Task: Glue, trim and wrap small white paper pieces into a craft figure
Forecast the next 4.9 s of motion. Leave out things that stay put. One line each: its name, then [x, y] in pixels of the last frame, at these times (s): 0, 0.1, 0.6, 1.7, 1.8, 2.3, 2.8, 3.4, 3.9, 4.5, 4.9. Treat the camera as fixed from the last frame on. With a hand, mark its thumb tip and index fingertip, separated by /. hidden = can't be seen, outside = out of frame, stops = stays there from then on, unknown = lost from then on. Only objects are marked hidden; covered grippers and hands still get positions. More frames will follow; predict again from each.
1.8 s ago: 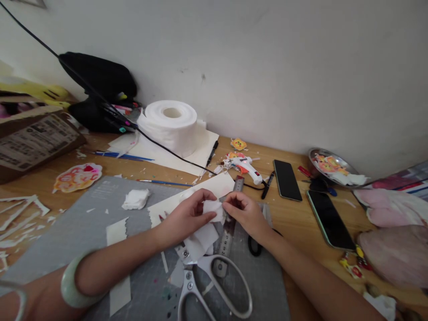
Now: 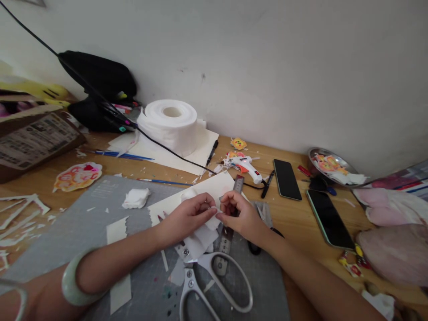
right hand: [216, 217]/[222, 206] [217, 216]/[223, 205] [220, 211]/[224, 201] [218, 214]/[220, 214] [219, 214]/[220, 215] [224, 209]/[227, 207] [219, 212]/[219, 214] [231, 202]/[234, 211] [225, 201]/[224, 213] [231, 210]/[214, 209] [231, 210]/[213, 208]

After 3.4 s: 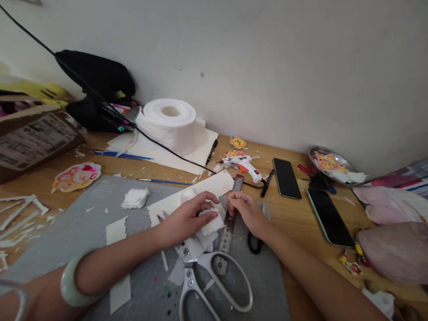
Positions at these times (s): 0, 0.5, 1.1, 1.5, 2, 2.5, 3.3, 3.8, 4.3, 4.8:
small white padded paper piece: [212, 220] [212, 219] [211, 216] [210, 215] [209, 211] [206, 207] [206, 207] [205, 203] [209, 204] [215, 209]
left hand: [217, 213]/[218, 206] [217, 212]/[219, 205] [216, 207]/[214, 203] [214, 205]/[213, 203] [212, 202]/[212, 200] [209, 197]/[209, 196] [208, 196]/[208, 194] [206, 194]/[207, 191] [212, 197]/[208, 194] [216, 206]/[211, 207]
right hand: [230, 202]/[234, 210] [225, 201]/[224, 212] [230, 209]/[214, 208] [231, 209]/[213, 208] [230, 209]/[213, 207] [227, 208]/[215, 207] [219, 211]/[219, 212] [223, 206]/[227, 215] [222, 208]/[219, 207] [222, 204]/[222, 206]

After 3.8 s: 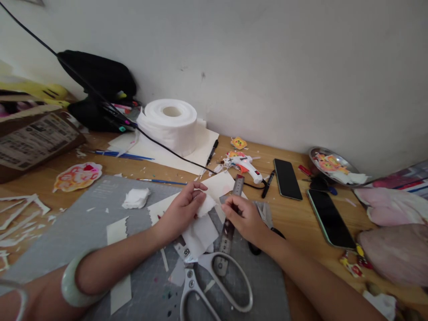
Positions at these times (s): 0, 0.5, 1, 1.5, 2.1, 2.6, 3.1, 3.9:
small white padded paper piece: [205, 203] [209, 204] [216, 209] [220, 211] [219, 215] [222, 214] stops
left hand: [207, 194]/[207, 191] [213, 197]/[208, 194] [216, 206]/[212, 207] [217, 209]/[215, 212] [215, 215]/[214, 214] [218, 214]/[212, 216] [217, 207]/[213, 214] unknown
right hand: [223, 207]/[228, 216] [222, 208]/[219, 207] [222, 205]/[223, 206] [225, 201]/[224, 204] [221, 207]/[221, 209] [223, 205]/[224, 209] stops

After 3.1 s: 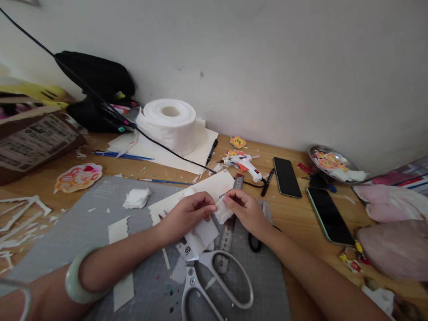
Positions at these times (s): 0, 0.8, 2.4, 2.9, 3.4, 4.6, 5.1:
small white padded paper piece: [223, 210] [221, 210] [221, 210] [218, 206] [220, 205] [222, 201] [222, 193]
right hand: [223, 199]/[225, 204] [224, 200]/[223, 205] [223, 200]/[223, 204] [225, 200]/[227, 207] [227, 198]/[229, 206] [225, 195]/[225, 204] [219, 190]/[220, 187]

